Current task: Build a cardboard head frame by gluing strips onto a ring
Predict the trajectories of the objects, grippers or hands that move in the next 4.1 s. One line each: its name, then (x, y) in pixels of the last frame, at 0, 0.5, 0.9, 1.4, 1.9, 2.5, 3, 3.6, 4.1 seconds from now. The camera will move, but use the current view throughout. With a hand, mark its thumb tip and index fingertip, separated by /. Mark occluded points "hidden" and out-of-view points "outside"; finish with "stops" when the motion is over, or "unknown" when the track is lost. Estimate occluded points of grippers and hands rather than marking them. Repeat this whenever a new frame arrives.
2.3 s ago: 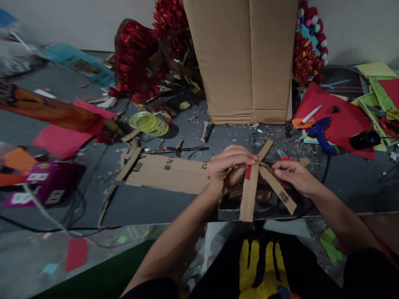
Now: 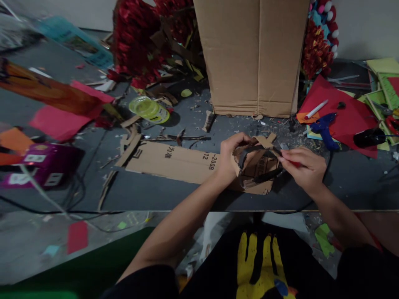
black ring frame with cardboard strips: (261, 159) (268, 157) (270, 156) (275, 152) (281, 146) (276, 148) (275, 148) (282, 144) (269, 155)
left hand: (258, 148)/(248, 150) (264, 148)/(256, 149) (264, 148)/(253, 150) (262, 147)/(261, 139) (245, 138)/(250, 135) (271, 170)/(269, 170) (270, 172)/(268, 169) (243, 136)/(254, 127) (266, 150)/(261, 145)
right hand: (280, 157)/(278, 160) (290, 147)/(289, 147) (291, 145)/(291, 143) (298, 154)/(297, 162) (293, 166)/(290, 170) (285, 167)/(279, 176) (285, 167)/(278, 173) (305, 142)/(313, 141) (289, 147)/(293, 145)

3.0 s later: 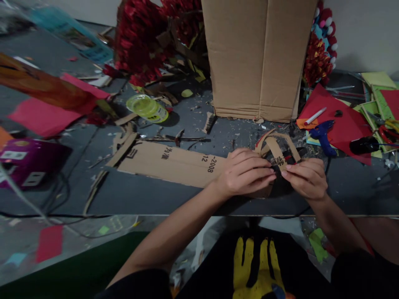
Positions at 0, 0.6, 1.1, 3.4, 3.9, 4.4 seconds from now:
black ring frame with cardboard strips: (277, 153) (284, 149) (270, 159) (268, 163) (265, 163) (262, 163)
left hand: (272, 176)/(271, 174) (246, 140)/(257, 131) (268, 154)/(262, 149) (267, 156)/(264, 153) (267, 153)/(265, 150) (267, 151)/(263, 152)
right hand: (286, 172)/(279, 178) (306, 148)/(314, 147) (290, 152)/(294, 151) (288, 157)/(287, 148) (286, 159)/(286, 153) (285, 161)/(283, 161)

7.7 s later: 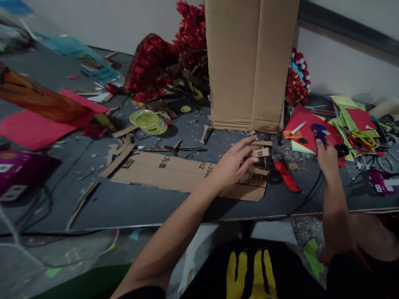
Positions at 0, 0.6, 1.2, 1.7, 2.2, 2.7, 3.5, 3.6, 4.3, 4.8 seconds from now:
blue hot glue gun: (320, 135) (310, 169) (309, 168) (307, 170) (306, 144) (300, 138) stops
left hand: (257, 158)/(260, 150) (257, 158)/(256, 152) (258, 157)/(256, 152) (258, 157)/(256, 152) (258, 158)/(258, 153) (259, 160)/(260, 154) (259, 161)/(260, 155) (259, 161)/(260, 155) (260, 163)/(261, 158) (260, 164)/(261, 159)
right hand: (317, 140)/(312, 146) (314, 177)/(300, 179) (312, 178)/(298, 182) (310, 182)/(303, 190) (305, 152)/(304, 148) (300, 144)/(306, 136) (268, 169)/(267, 173) (267, 170)/(267, 173) (274, 158)/(280, 148) (273, 159)/(281, 148)

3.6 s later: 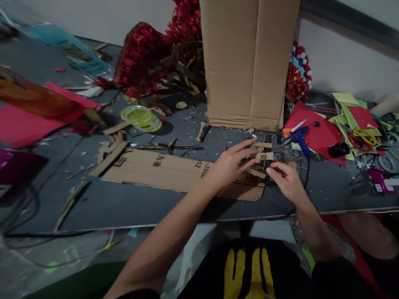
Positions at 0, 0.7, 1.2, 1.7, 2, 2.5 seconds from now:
left hand: (257, 160)/(259, 154) (258, 163)/(260, 157) (259, 164)/(259, 158) (259, 164)/(255, 150) (259, 161)/(255, 149) (262, 164)/(260, 164)
right hand: (266, 169)/(265, 173) (273, 158)/(279, 147) (272, 158)/(281, 147) stops

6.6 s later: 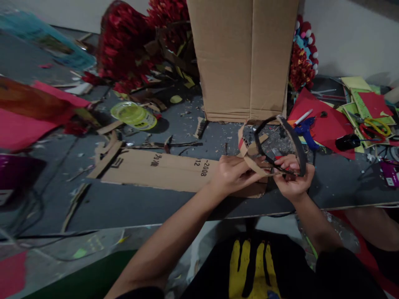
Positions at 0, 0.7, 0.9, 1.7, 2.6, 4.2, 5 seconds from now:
black ring frame with cardboard strips: (273, 148) (281, 136) (282, 136) (272, 143) (279, 137) (278, 140) (281, 145)
left hand: (266, 173)/(262, 163) (252, 151)/(254, 152) (251, 148)/(254, 149) (250, 148)/(251, 153) (251, 147)/(250, 154) (239, 139)/(245, 136) (271, 185)/(266, 173)
right hand: (275, 171)/(290, 168) (283, 155)/(300, 146) (284, 155)/(301, 145) (280, 157)/(296, 146) (296, 146)/(304, 141) (293, 148)/(302, 144) unknown

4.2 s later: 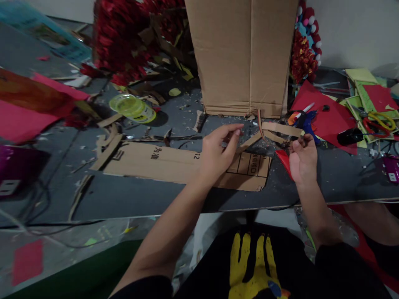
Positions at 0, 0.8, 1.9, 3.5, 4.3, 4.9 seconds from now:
black ring frame with cardboard strips: (277, 133) (280, 138) (276, 136) (293, 156) (319, 137) (318, 138)
left hand: (238, 132)/(244, 129) (270, 178)/(265, 166) (261, 150)/(265, 161) (268, 156)/(263, 155) (251, 135)/(246, 153) (256, 141)/(254, 144)

